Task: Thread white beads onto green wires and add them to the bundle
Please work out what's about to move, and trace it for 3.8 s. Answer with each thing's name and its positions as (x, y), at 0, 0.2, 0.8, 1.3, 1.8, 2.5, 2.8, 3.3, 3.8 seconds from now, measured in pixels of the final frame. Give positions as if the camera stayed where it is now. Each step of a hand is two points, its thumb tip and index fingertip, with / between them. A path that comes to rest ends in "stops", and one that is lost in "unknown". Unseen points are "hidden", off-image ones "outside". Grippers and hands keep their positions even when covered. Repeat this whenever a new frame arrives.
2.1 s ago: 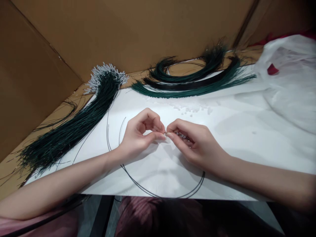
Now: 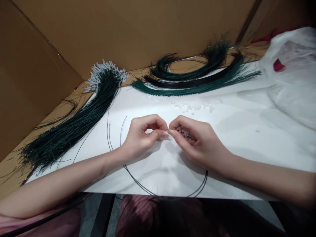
right hand: (173, 134)/(173, 138) (173, 134)/(174, 137) (174, 131)/(176, 136) (173, 133)/(174, 138) (173, 133)/(174, 137) (173, 130)/(176, 136) (174, 129)/(177, 133) stops

